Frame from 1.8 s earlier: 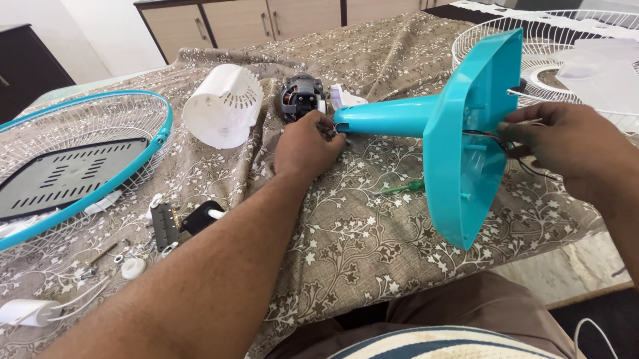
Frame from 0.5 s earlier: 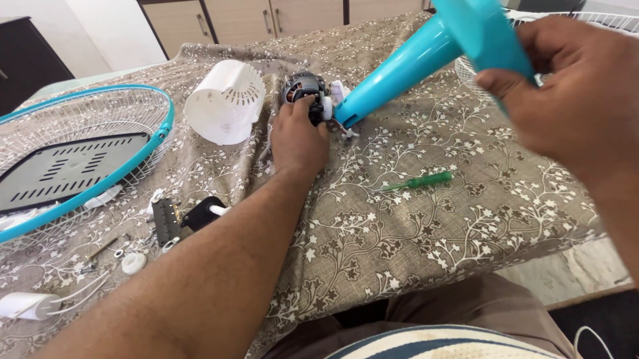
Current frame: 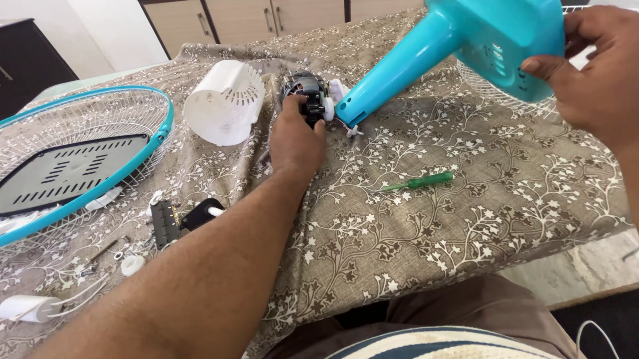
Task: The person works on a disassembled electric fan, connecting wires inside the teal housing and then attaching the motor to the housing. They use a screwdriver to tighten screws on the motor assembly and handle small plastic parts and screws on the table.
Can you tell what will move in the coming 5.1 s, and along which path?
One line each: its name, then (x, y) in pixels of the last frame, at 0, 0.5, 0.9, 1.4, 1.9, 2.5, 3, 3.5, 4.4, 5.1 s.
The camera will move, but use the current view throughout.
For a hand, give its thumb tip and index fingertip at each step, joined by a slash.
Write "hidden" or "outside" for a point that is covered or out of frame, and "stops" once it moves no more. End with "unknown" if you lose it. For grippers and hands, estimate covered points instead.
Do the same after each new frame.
teal fan base with neck: (469, 42) (432, 34) (399, 32) (381, 41) (386, 41) stops
metal fan motor: (305, 95) (300, 97) (294, 97) (294, 96) (294, 94) (298, 91) (304, 95) (296, 84) (319, 147) (308, 156)
green screwdriver: (420, 182) (420, 182) (420, 182) (420, 182) (420, 182) (420, 182) (420, 182) (420, 182) (420, 182) (417, 130)
white vented motor cover: (225, 102) (225, 102) (225, 102) (225, 102) (225, 102) (225, 102) (217, 97) (202, 99) stops
left hand: (322, 124)/(301, 100) (327, 127)/(311, 108) (327, 126)/(309, 111) (328, 125)/(309, 110) (329, 123)/(310, 107) (322, 119)/(272, 68) (323, 130)/(284, 71) (334, 111)/(265, 65) (363, 180)/(283, 121) (307, 203)/(303, 197)
right hand: (517, 63)/(545, 47) (515, 14)/(524, 19) (469, 12)/(481, 26) (436, 33)/(453, 20) (375, 126)/(388, 103) (369, 135)/(382, 120) (369, 134)/(382, 120) (371, 131)/(384, 122) (385, 136)/(393, 130) (408, 93)/(406, 117)

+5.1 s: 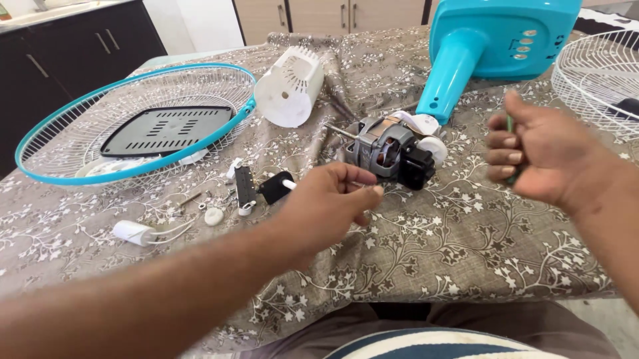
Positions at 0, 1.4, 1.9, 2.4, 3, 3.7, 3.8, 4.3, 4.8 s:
metal fan motor: (389, 150) (407, 114) (399, 121) (412, 151) (408, 172) (410, 167) (410, 168) (408, 160) (420, 151)
green screwdriver: (510, 140) hidden (511, 143) (495, 158) (495, 170) (445, 199) (438, 205) (467, 163) (482, 135)
left hand: (381, 194)/(375, 189) (422, 117)/(380, 108) (399, 162)/(391, 80) (403, 194)/(411, 115) (401, 224)/(402, 113) (368, 142)/(372, 136) (362, 154)/(376, 147) (369, 153)/(378, 159) (396, 180)/(401, 163)
right hand: (500, 103)/(491, 127) (420, 183)/(446, 104) (522, 69)/(457, 121) (471, 127)/(454, 139) (469, 145)/(458, 164) (430, 224)/(463, 241) (415, 239)/(435, 245) (452, 196)/(464, 205) (460, 172)/(457, 164)

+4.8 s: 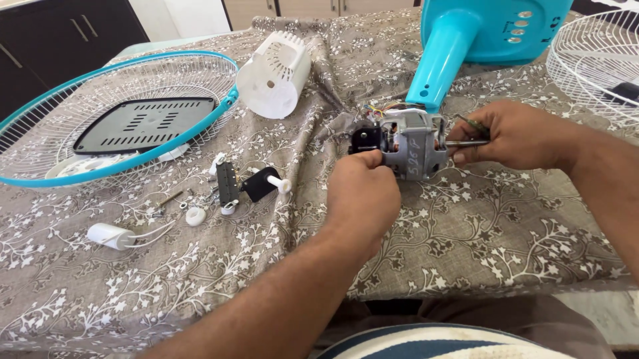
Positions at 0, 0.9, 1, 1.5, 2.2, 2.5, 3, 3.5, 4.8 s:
green screwdriver: (473, 125) (362, 181) (309, 171) (281, 163) (280, 177) stops
black gearbox cover with white pin: (263, 183) (263, 183) (263, 183) (248, 186) (313, 173) (366, 186) (366, 166) (366, 164) (328, 176)
left hand: (385, 173)/(391, 155) (267, 159)/(256, 144) (265, 170)/(242, 148) (283, 196)/(258, 180) (320, 221)/(306, 165) (387, 232)/(364, 178) (380, 182)/(372, 164) (373, 180)/(365, 159) (332, 198)/(330, 183)
right hand: (451, 163)/(448, 155) (345, 161)/(346, 166) (323, 188)/(324, 182) (298, 169)/(284, 147) (339, 168)/(316, 149) (389, 190)/(368, 185) (389, 178)/(388, 157) (389, 187)/(405, 101) (402, 164)/(394, 102)

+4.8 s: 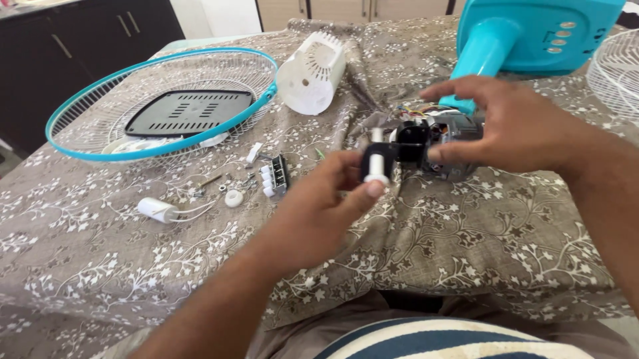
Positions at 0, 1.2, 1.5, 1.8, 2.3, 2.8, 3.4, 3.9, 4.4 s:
black gearbox cover with white pin: (377, 162) (259, 141) (349, 136) (387, 133) (431, 143) (441, 152) (437, 159) stops
small white plastic gear: (234, 198) (290, 167) (384, 161) (455, 146) (488, 138) (472, 151) (453, 156) stops
left hand: (374, 185)/(369, 174) (204, 134)/(268, 138) (296, 129)/(362, 140) (336, 128)/(393, 143) (376, 130)/(429, 157) (395, 141)/(399, 129) (401, 151)/(402, 142) stops
right hand: (439, 161)/(434, 100) (360, 168)/(348, 159) (396, 151)/(377, 145) (464, 145)/(454, 130) (489, 154)/(485, 125) (473, 168)/(468, 143) (460, 166)/(454, 140) (469, 164)/(463, 139) (466, 163)/(471, 149)

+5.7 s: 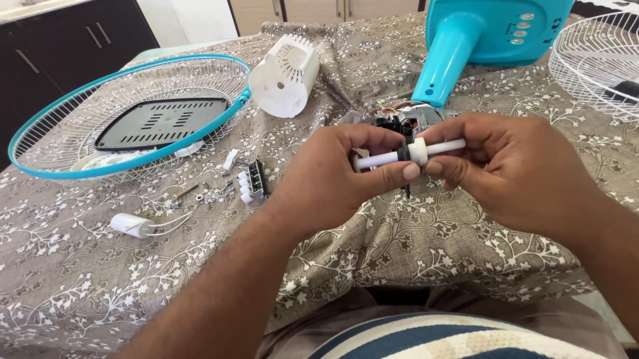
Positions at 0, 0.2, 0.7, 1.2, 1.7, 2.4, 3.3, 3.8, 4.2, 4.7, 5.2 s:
left hand: (414, 175)/(403, 156) (413, 174)/(402, 160) (411, 169)/(401, 153) (414, 169)/(405, 158) (411, 166)/(405, 154) (414, 167)/(408, 154) (413, 167)/(413, 159) (400, 161)/(405, 157) (399, 163)/(405, 159) (401, 161)/(406, 158) (404, 160)/(410, 155)
right hand: (432, 165)/(423, 144) (430, 179)/(428, 121) (421, 153)/(407, 154) (431, 170)/(425, 141) (429, 168)/(422, 131) (429, 154)/(433, 161) (425, 171)/(427, 146) (416, 171)/(416, 135) (417, 148)/(424, 137) (425, 166)/(421, 137) (435, 148)/(434, 152)

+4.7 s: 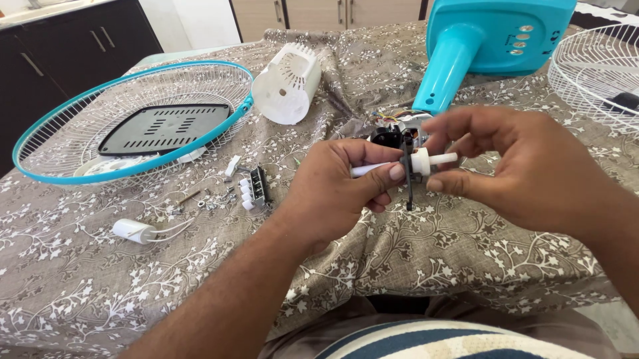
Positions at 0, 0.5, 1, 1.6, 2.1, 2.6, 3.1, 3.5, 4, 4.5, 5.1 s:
black gearbox cover with white pin: (407, 168) (412, 167) (411, 170) (408, 169) (411, 168) (410, 171) (410, 171) (410, 173) (411, 175) (411, 178) (402, 182)
small white plastic gear: (420, 162) (426, 160) (425, 164) (422, 164) (424, 158) (424, 164) (422, 164) (423, 166) (425, 170) (423, 170) (419, 181)
left hand: (403, 169)/(408, 166) (406, 168)/(411, 163) (405, 174)/(407, 172) (402, 171)/(404, 169) (403, 171)/(405, 167) (404, 174)/(405, 172) (402, 170)/(404, 170) (402, 174)/(406, 173) (405, 176)/(409, 176) (406, 170)/(410, 173) (428, 194)/(405, 149)
right hand: (426, 175)/(423, 146) (436, 157)/(436, 160) (441, 168)/(437, 156) (431, 188)/(425, 149) (434, 169)/(437, 174) (434, 157)/(427, 169) (433, 170)/(431, 147) (432, 184)/(431, 160) (431, 188)/(424, 157) (429, 175)/(427, 182) (416, 198)/(409, 181)

